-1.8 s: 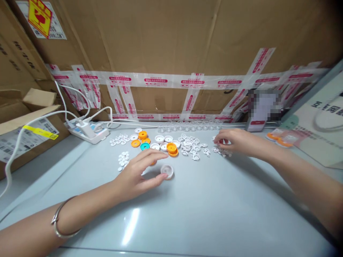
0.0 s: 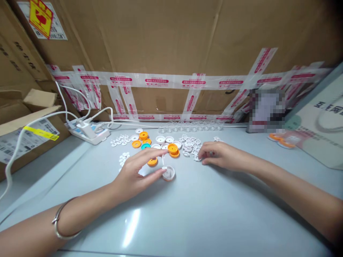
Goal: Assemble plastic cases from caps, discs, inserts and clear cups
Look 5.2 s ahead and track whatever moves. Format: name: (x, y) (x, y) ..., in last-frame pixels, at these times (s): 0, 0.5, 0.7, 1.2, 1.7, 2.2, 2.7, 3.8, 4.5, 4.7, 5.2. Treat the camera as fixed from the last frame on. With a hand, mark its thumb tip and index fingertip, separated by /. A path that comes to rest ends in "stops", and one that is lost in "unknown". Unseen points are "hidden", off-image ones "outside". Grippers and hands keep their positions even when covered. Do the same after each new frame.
white stem insert: (163, 161) (165, 162) (165, 162) (174, 179) (173, 177) (172, 175) (172, 178) (175, 191) (165, 169) (165, 168) (172, 172)
white lattice basket insert: (197, 158) (194, 159) (193, 159) (177, 174) (175, 171) (175, 171) (174, 176) (175, 188) (165, 168) (165, 167) hidden
white lattice basket insert: hidden hidden hidden hidden hidden hidden hidden hidden (196, 151) (193, 150) (175, 167)
left hand: (163, 169)/(169, 153) (164, 170)/(170, 155) (164, 170)/(169, 154) (171, 185)/(181, 171) (171, 184)/(178, 168) (171, 181)/(178, 166) (173, 185)/(180, 170) (177, 198)/(188, 178) (166, 177)/(174, 160) (165, 174)/(172, 157) (171, 179)/(178, 164)
right hand: (202, 161)/(202, 162) (195, 160)/(194, 157) (190, 160)/(192, 160) (174, 180)/(170, 180) (174, 174)/(170, 177) (176, 167)/(171, 172) (175, 172)/(170, 179) (174, 184)/(168, 199) (196, 154)/(198, 156) (193, 153)/(194, 155) (177, 165)/(173, 160)

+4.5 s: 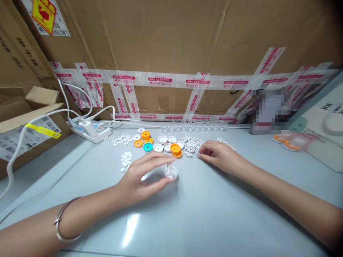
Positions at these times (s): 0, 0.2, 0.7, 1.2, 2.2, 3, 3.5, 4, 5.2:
white stem insert: (169, 171) (169, 169) (176, 173) (176, 175) (175, 174) (179, 169) (179, 161) (173, 170) (173, 172)
white lattice basket insert: (199, 152) (197, 151) (179, 169) (177, 172) (176, 172) (179, 166) (179, 160) (173, 168) (173, 171)
left hand: (169, 178)/(178, 161) (169, 175)/(177, 158) (175, 181)/(183, 165) (174, 179)/(184, 165) (174, 180)/(182, 166) (175, 180)/(178, 161) (172, 181)/(170, 171) (175, 181)/(172, 172) (175, 185)/(174, 171)
right hand: (199, 155)/(201, 157) (196, 154)/(197, 156) (181, 167)/(177, 161) (177, 172)/(169, 165) (178, 170)/(167, 168) (180, 167)/(177, 164) (178, 164)/(177, 159) (175, 171)/(171, 167) (175, 175)/(172, 172)

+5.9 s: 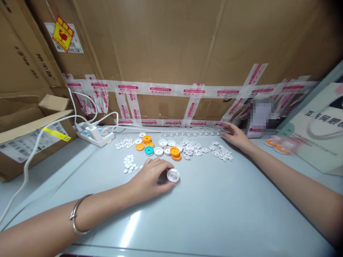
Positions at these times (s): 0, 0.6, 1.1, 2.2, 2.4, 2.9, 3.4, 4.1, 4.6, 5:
white and orange case base: (173, 176) (169, 161) (173, 168) (172, 171) (173, 172) (173, 172) (173, 173) (176, 179) (183, 160) (253, 139)
white stem insert: (173, 173) (169, 154) (175, 160) (176, 166) (175, 164) (175, 164) (175, 163) (177, 169) (187, 153) (255, 133)
white lattice basket insert: (173, 173) (169, 152) (175, 159) (177, 165) (176, 162) (176, 162) (175, 161) (177, 168) hidden hidden
clear plastic cup: (220, 133) (213, 120) (179, 151) (178, 163) (176, 160) (175, 161) (175, 160) (177, 167) (188, 151) (255, 132)
left hand: (174, 183)/(175, 174) (171, 166)/(168, 156) (175, 173)/(176, 164) (177, 177)/(173, 168) (176, 175)/(172, 167) (176, 178)/(168, 169) (177, 175)/(169, 168) (175, 186)/(177, 162) (174, 186)/(174, 157) (169, 176)/(172, 160)
right hand: (219, 132)/(220, 124) (215, 122)/(218, 114) (180, 157)/(177, 146) (175, 168)/(179, 162) (179, 162)/(178, 159) (179, 165)/(185, 162) (176, 182)/(174, 155) (180, 184)/(175, 160) (187, 158)/(190, 145) (248, 134)/(246, 129)

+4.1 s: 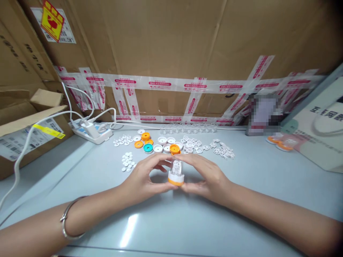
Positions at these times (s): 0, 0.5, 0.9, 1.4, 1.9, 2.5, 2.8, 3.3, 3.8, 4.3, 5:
white and orange case base: (176, 179) (183, 158) (256, 136) (180, 163) (173, 169) (180, 181) (179, 180) (196, 149) hidden hidden (271, 143)
white stem insert: (177, 168) (188, 151) (259, 130) (186, 156) (179, 164) (181, 173) (180, 171) hidden hidden hidden hidden
clear plastic cup: (177, 166) (189, 149) (259, 129) (189, 154) (182, 162) (182, 170) (180, 168) (198, 141) hidden hidden (276, 138)
small white disc: hidden hidden hidden hidden hidden hidden hidden hidden hidden (115, 142) (170, 172)
left hand: (175, 186)/(177, 161) (174, 185)/(174, 155) (168, 176)/(171, 158) (176, 174)/(179, 159) (177, 177)/(177, 166) (180, 188)/(179, 177) (180, 186)/(176, 176) (170, 174)/(177, 162) (134, 131)/(138, 127) (114, 138)/(114, 139) (168, 171)/(168, 173)
right hand: (180, 184)/(175, 159) (187, 156)/(191, 143) (251, 131)/(249, 126) (187, 167)/(185, 144) (184, 168)/(177, 155) (181, 188)/(176, 160) (183, 184)/(174, 160) (195, 149)/(194, 132) (258, 142)/(264, 136) (263, 139)/(271, 136) (201, 151)/(198, 150)

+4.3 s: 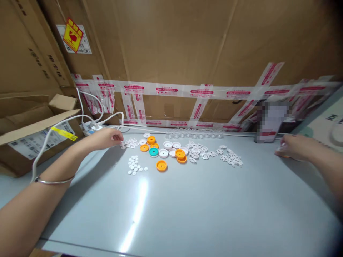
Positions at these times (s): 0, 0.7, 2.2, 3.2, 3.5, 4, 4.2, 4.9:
small white disc: (123, 145) (176, 178) (186, 175) (187, 173) (187, 173) hidden hidden hidden
shallow orange cap: (144, 148) (144, 148) (144, 148) (146, 148) (146, 143) (184, 175) stops
left hand: (122, 142)/(121, 142) (174, 176)/(174, 178) (140, 143)/(141, 143) (144, 151)/(144, 153) (143, 144)/(144, 148) (172, 175)/(181, 180) (174, 175)/(180, 180) (176, 179)/(182, 181)
right hand: (274, 147)/(283, 144) (208, 158)/(204, 157) (189, 177)/(185, 176) (195, 163)/(191, 165) (193, 169)/(189, 169) (187, 181)/(182, 169) (188, 187)/(183, 165) (187, 180)/(187, 179)

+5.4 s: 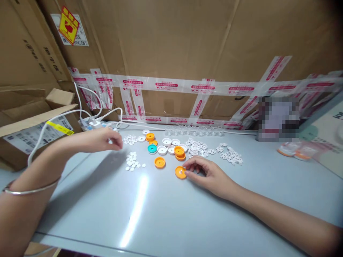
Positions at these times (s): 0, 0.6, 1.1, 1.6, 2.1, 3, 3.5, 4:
tiny white plug: hidden (115, 149) (129, 143) hidden hidden (181, 171) stops
left hand: (121, 149)/(121, 151) (111, 155)/(112, 158) (129, 147)/(127, 147) (180, 168)/(179, 171) (179, 167)/(179, 170) (171, 174)/(180, 173) (171, 176)/(182, 173) (171, 177)/(184, 171)
right hand: (186, 172)/(184, 169) (186, 171)/(183, 170) (185, 178)/(182, 167) (182, 177)/(179, 171) (182, 177)/(178, 168) (185, 175)/(182, 162) (186, 174)/(180, 170) (187, 175)/(179, 170)

